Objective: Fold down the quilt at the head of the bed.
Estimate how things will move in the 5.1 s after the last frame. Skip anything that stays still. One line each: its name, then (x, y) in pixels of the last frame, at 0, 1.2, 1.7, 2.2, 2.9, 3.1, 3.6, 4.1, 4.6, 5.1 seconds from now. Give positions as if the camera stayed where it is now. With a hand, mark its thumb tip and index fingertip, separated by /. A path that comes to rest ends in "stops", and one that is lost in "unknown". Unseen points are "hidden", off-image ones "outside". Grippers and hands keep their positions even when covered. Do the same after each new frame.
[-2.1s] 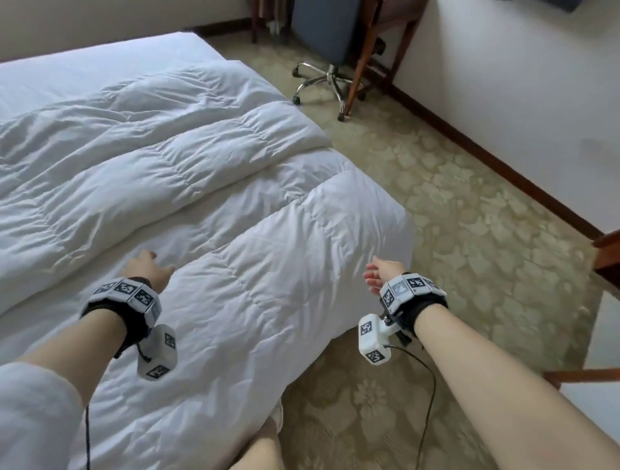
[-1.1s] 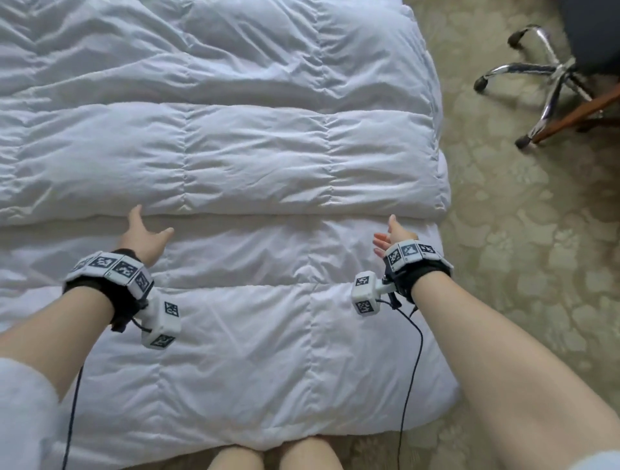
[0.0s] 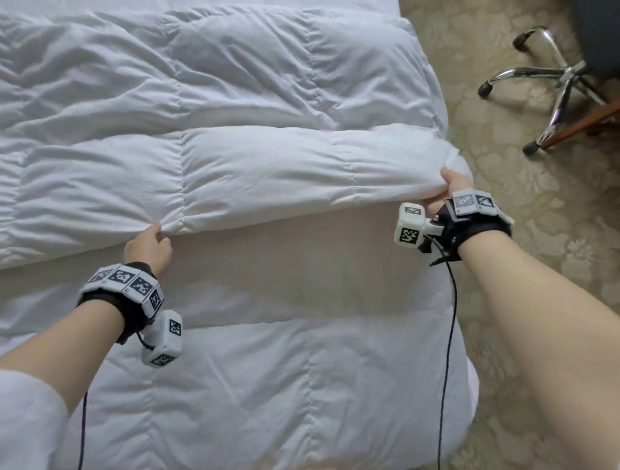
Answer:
white quilt: (223, 204) (284, 324) (284, 324) (251, 418) (229, 327) (259, 344) (314, 408) (298, 446) outside (351, 363)
left hand: (163, 240)/(159, 227) (267, 415)/(260, 380) outside/(254, 454) outside/(238, 469) (259, 393)/(246, 355) (274, 399)/(265, 357) outside/(331, 447) outside outside outside/(567, 463)
right hand: (438, 166)/(431, 175) outside outside/(393, 466) outside (388, 328)/(380, 316) (435, 347)/(427, 356) outside outside outside outside

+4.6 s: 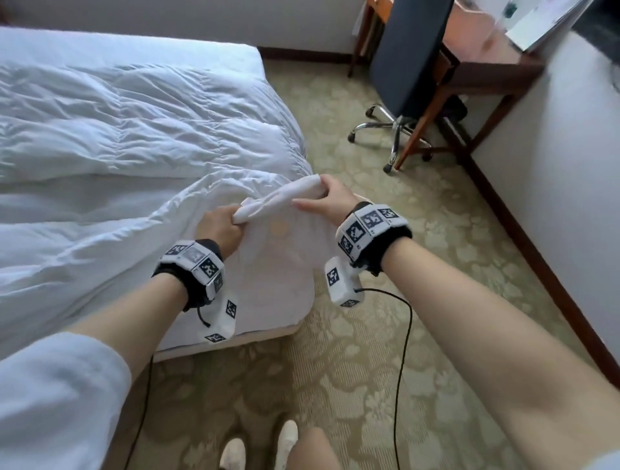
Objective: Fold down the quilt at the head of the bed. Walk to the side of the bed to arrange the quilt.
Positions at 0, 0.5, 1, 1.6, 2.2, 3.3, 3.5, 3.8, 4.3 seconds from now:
white quilt: (145, 184) (188, 151) (203, 124) (224, 89) outside stops
left hand: (243, 219)/(250, 218) (273, 169)/(276, 163) (253, 117)/(245, 103) (270, 34)/(265, 35) (263, 7)/(252, 5) outside outside outside outside
right hand: (289, 202)/(307, 187) (357, 146)/(351, 141) (350, 66)/(346, 69) (333, 21)/(336, 23) outside/(299, 1) outside outside outside outside

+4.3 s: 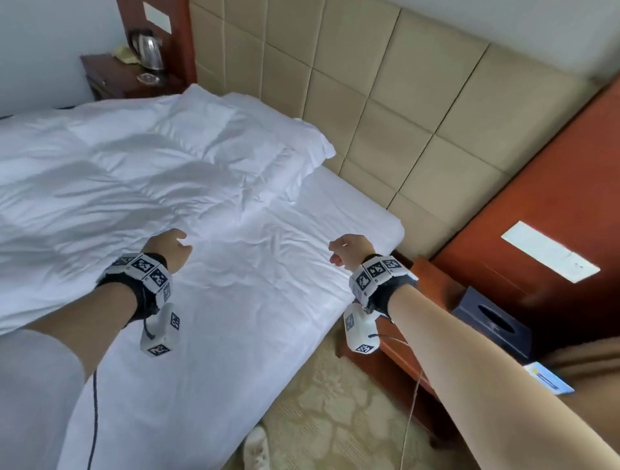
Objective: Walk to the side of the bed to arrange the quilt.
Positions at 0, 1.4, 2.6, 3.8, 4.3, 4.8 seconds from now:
white quilt: (136, 179) (177, 175) outside outside outside outside
left hand: (190, 244)/(185, 235) (218, 228)/(208, 232) (167, 235)/(163, 242) outside outside outside
right hand: (330, 243)/(331, 251) (284, 147)/(286, 159) (246, 142)/(251, 146) outside outside outside

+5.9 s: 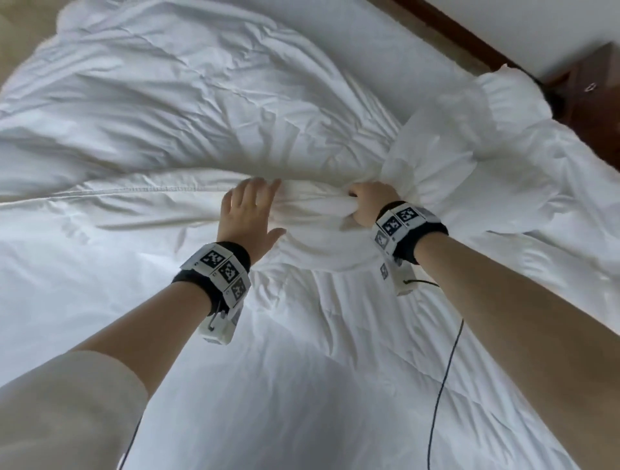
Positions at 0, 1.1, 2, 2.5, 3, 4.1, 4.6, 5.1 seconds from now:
white quilt: (300, 184) (435, 265) (497, 325) (486, 348) (486, 348) (444, 268) (506, 320) (597, 391)
left hand: (285, 226)/(273, 177) (355, 347)/(362, 320) (440, 384)/(431, 354) (432, 404)/(422, 370) (420, 405)/(411, 374) (417, 342)/(405, 314) (495, 356)/(479, 327) (491, 405)/(481, 373)
right hand: (347, 216)/(348, 200) (483, 433)/(488, 411) (541, 461)/(533, 451) (607, 459)/(609, 443) (612, 441)/outside (552, 296)/(539, 292) outside outside

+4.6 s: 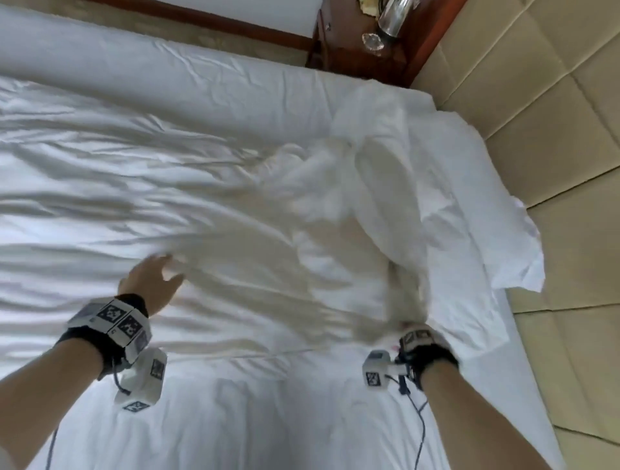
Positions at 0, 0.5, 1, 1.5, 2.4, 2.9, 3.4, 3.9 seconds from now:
white quilt: (223, 237) (265, 255) (342, 266) (355, 265) (371, 256) (343, 260) (84, 172) (84, 172)
left hand: (183, 275)/(172, 256) (205, 324)/(197, 299) (299, 307)/(291, 283) (277, 326)/(269, 299) (302, 311)/(294, 279) (346, 318)/(340, 285) (200, 357)/(182, 315) unknown
right hand: (401, 323)/(415, 306) (426, 297)/(431, 283) (553, 361)/(541, 367) (502, 310)/(486, 315) (498, 291)/(483, 295) (531, 354)/(536, 358) (429, 282)/(432, 295) unknown

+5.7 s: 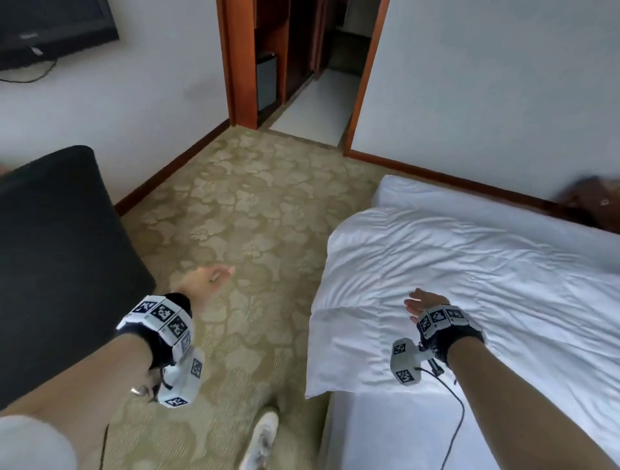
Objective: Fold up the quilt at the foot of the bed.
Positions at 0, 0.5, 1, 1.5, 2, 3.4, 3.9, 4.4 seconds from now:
white quilt: (475, 296) (475, 296) (475, 296) (436, 260) (411, 255) outside stops
left hand: (233, 266)/(231, 267) (294, 153)/(291, 160) (358, 166)/(356, 170) (378, 211)/(378, 203) (374, 218)/(375, 215) (387, 90)/(390, 92) (428, 75)/(430, 77) (500, 82)/(502, 85)
right hand: (413, 288)/(407, 288) (405, 214)/(404, 222) (417, 269)/(403, 276) (380, 317)/(381, 356) (371, 310)/(364, 320) (420, 128)/(411, 124) (475, 102)/(465, 101) (546, 101)/(537, 100)

